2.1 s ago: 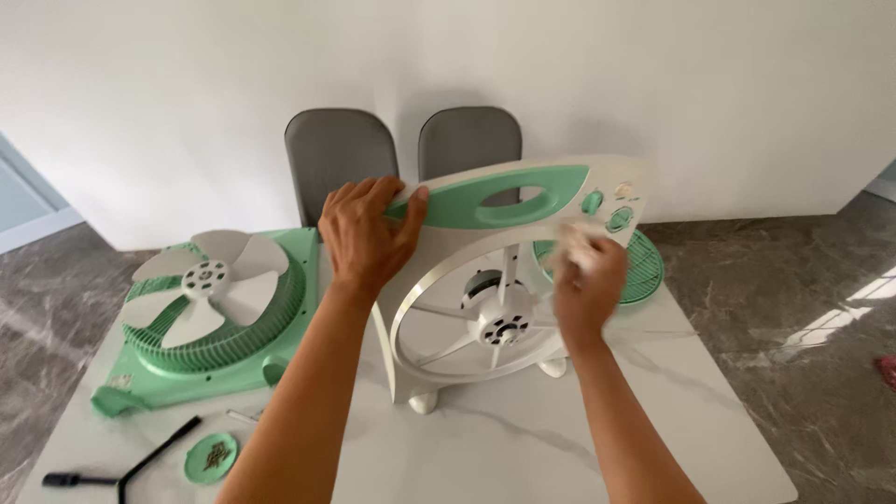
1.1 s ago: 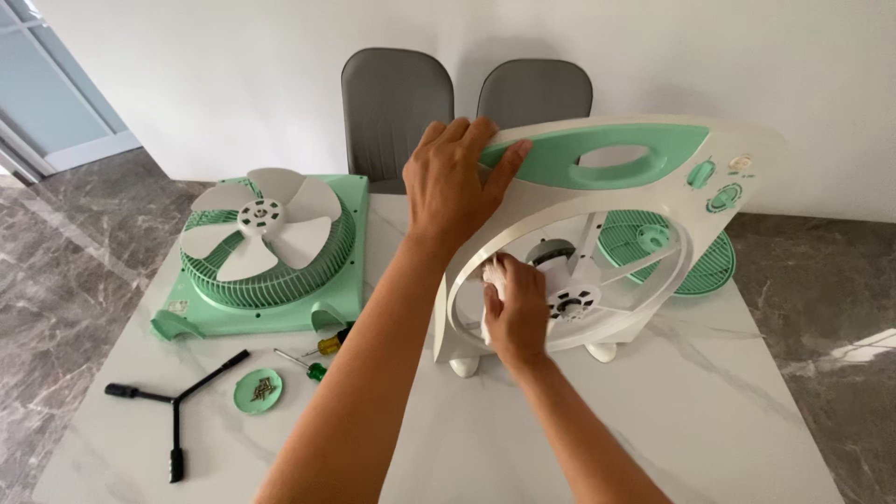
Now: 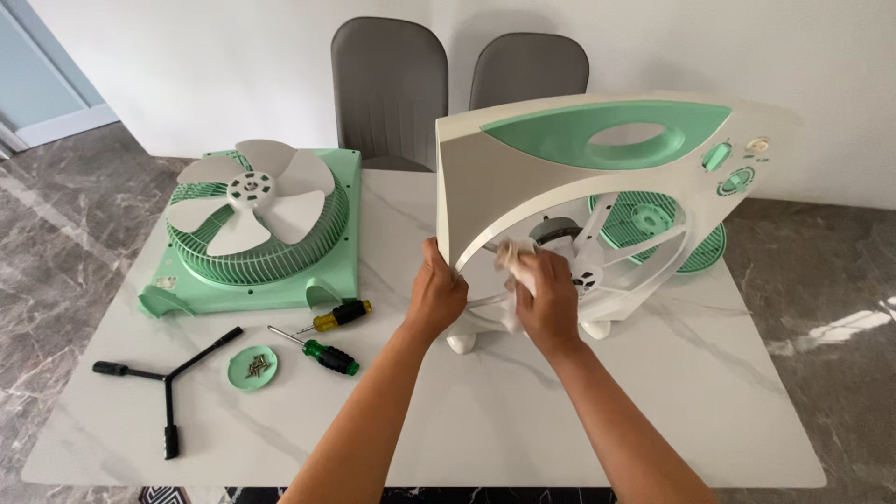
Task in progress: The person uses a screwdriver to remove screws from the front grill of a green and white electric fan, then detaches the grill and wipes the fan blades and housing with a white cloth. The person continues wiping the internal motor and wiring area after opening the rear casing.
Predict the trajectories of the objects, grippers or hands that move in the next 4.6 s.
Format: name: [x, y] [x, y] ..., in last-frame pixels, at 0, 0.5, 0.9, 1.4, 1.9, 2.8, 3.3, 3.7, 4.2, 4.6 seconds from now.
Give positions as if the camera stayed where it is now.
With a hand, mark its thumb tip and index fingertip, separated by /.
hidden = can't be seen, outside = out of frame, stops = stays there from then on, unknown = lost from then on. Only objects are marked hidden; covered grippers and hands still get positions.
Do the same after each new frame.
white and green fan housing with motor: [581, 224] [577, 216] [573, 208] [574, 209] [584, 208] [584, 206] [578, 208] stops
white cloth: [515, 273] [471, 317] [473, 330] [471, 320] [466, 323] [514, 331] [491, 339] [490, 351] [507, 328] [520, 356]
right hand: [521, 280]/[521, 261] [473, 324]/[465, 291] [468, 303]/[468, 283] [469, 288]/[466, 276] [473, 304]/[473, 275] [513, 345]/[507, 320] [512, 330]/[507, 300] [502, 332]/[489, 307] [509, 334]/[492, 297] [539, 341]/[533, 316]

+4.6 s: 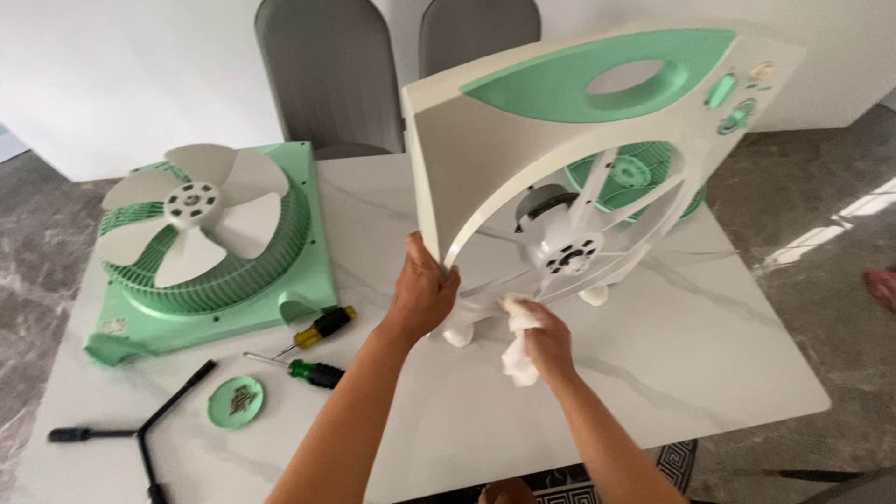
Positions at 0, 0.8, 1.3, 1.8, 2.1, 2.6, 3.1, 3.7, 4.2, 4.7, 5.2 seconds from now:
white and green fan housing with motor: [571, 189] [574, 197] [557, 195] [555, 194] [553, 200] [555, 183] [554, 191] [551, 206] [565, 203] [558, 193] [554, 200]
white cloth: [519, 343] [536, 324] [534, 319] [561, 302] [583, 293] [578, 310] [640, 272] [621, 247] [614, 250] [630, 228] [611, 250]
left hand: [453, 269]/[428, 237] [458, 278]/[433, 245] [538, 303]/[508, 263] [551, 269]/[525, 283] [540, 276]/[522, 275] [547, 264]/[523, 288] [547, 269]/[524, 288] [545, 270]/[521, 289] [598, 261]/[565, 195] [589, 264]/[559, 202] [588, 266]/[561, 204]
right hand: [537, 325]/[528, 299] [539, 294]/[555, 282] [530, 296]/[539, 292] [571, 305]/[561, 281] [590, 300]/[578, 275] [582, 310]/[573, 296] [634, 288]/[630, 275] [625, 213]/[630, 210] [618, 215]/[625, 214] [656, 196]/[652, 195] [632, 213]/[629, 218]

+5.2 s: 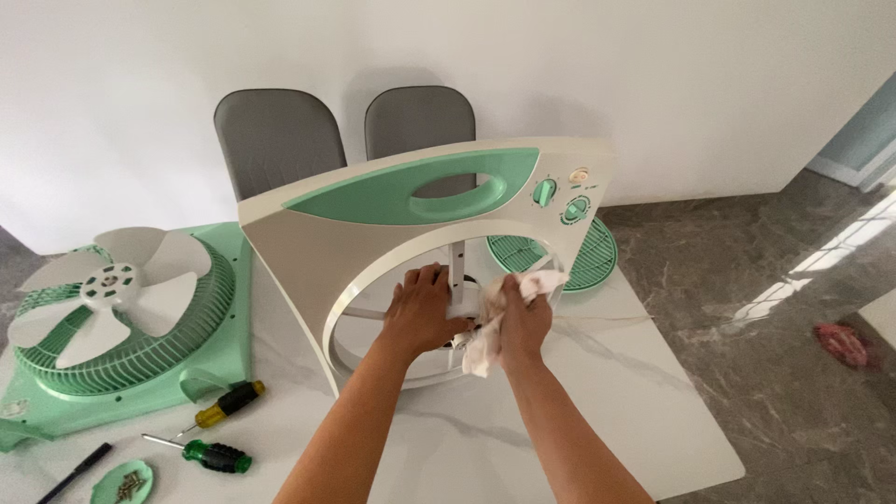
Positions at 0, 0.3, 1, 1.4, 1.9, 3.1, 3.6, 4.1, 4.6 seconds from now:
white cloth: [498, 311] [524, 303] [475, 283] [460, 243] [568, 259] [552, 306] [507, 360] [467, 301] [475, 297]
right hand: [512, 276]/[514, 280] [559, 276]/[542, 271] [522, 242]/[511, 238] [498, 255]/[499, 224] [553, 276]/[574, 274] [541, 322]/[544, 308] [517, 337]/[507, 313] [485, 328]/[473, 278] [499, 333]/[484, 290]

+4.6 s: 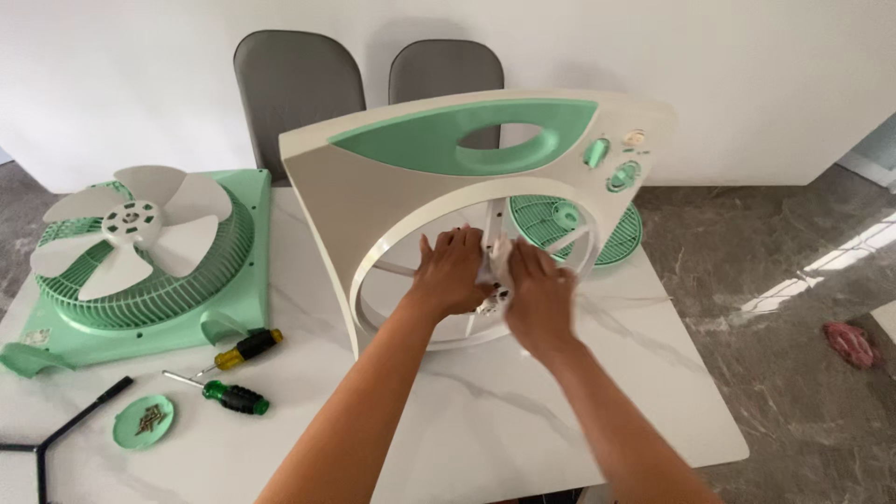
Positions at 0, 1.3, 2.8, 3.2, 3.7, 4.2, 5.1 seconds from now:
white and green fan housing with motor: [476, 221] [475, 233] [460, 247] [476, 237] [488, 247] [499, 247] [492, 267]
white cloth: [501, 266] [470, 296] [472, 167] [617, 158] [615, 166] [622, 201] [571, 332]
left hand: [489, 299]/[478, 239] [470, 305]/[476, 235] [245, 84]/[312, 109] [316, 91]/[318, 145] [488, 153]/[467, 118] [482, 142]/[466, 117] [487, 177]/[466, 149]
right hand: [523, 304]/[511, 260] [468, 235]/[489, 221] [352, 156]/[350, 114] [631, 112]/[621, 104] [634, 125]/[629, 103] [653, 145]/[642, 148] [578, 266]/[581, 264]

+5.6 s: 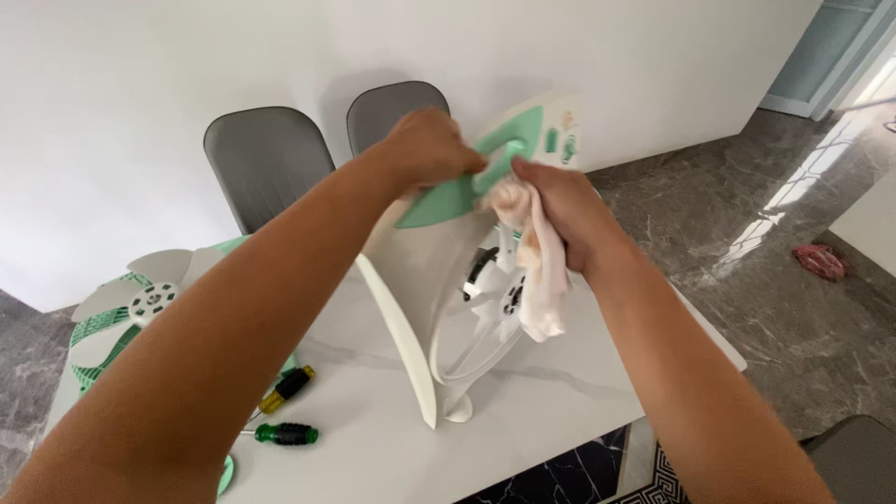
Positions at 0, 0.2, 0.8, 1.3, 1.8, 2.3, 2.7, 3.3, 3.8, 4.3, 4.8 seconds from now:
white and green fan housing with motor: [476, 259] [481, 268] [589, 280] [660, 260] [662, 227] [654, 210] [647, 193] [650, 186] [649, 180] [651, 181] [647, 189]
white cloth: [535, 255] [531, 243] [656, 241] [760, 194] [765, 151] [771, 161] [712, 144] [704, 153] [678, 151] [658, 150] [629, 82]
left hand: [484, 167]/[454, 169] [496, 159]/[489, 172] [529, 156]/[568, 115] [607, 152]/[614, 140] [635, 144]/[620, 136] [635, 122]/[599, 128] [621, 101]/[598, 119] [627, 99]/[603, 119] [633, 92]/[609, 113] [630, 98]/[610, 112] [628, 44]/[595, 91]
right hand: [517, 159]/[502, 180] [505, 138]/[497, 173] [586, 184]/[595, 191] [690, 195]/[662, 178] [718, 158]/[679, 141] [708, 140]/[713, 117] [719, 145]/[746, 123] [715, 166]/[712, 126] [697, 160]/[686, 124] [667, 159]/[662, 120] [618, 122]/[612, 90]

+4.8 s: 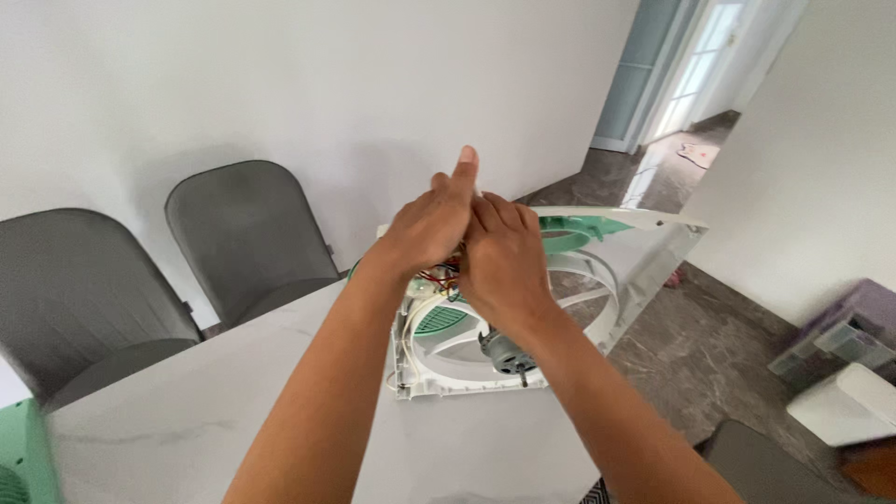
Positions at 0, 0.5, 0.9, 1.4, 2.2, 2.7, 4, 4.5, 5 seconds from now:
white and green fan housing with motor: [524, 300] [506, 290] [511, 291] [517, 290] [526, 281] [522, 280] [521, 276] [516, 263] [507, 280]
white cloth: [479, 193] [654, 266] [512, 195] [479, 205] [543, 282] [495, 306] hidden [566, 305] [581, 319]
left hand: [468, 154]/[446, 188] [473, 202]/[458, 217] [456, 184]/[445, 186] [366, 223]/[408, 227] [378, 265]/[408, 273] [375, 267]/[402, 286] [567, 233]/[552, 174] [535, 223]/[542, 167] [469, 320]/[444, 310]
right hand: [478, 234]/[463, 204] [668, 221]/[650, 193] [517, 238]/[493, 192] [497, 231]/[467, 194] [558, 288]/[545, 250] [521, 289]/[503, 253] [567, 278]/[553, 251] [597, 280]/[590, 253] [597, 275]/[601, 262]

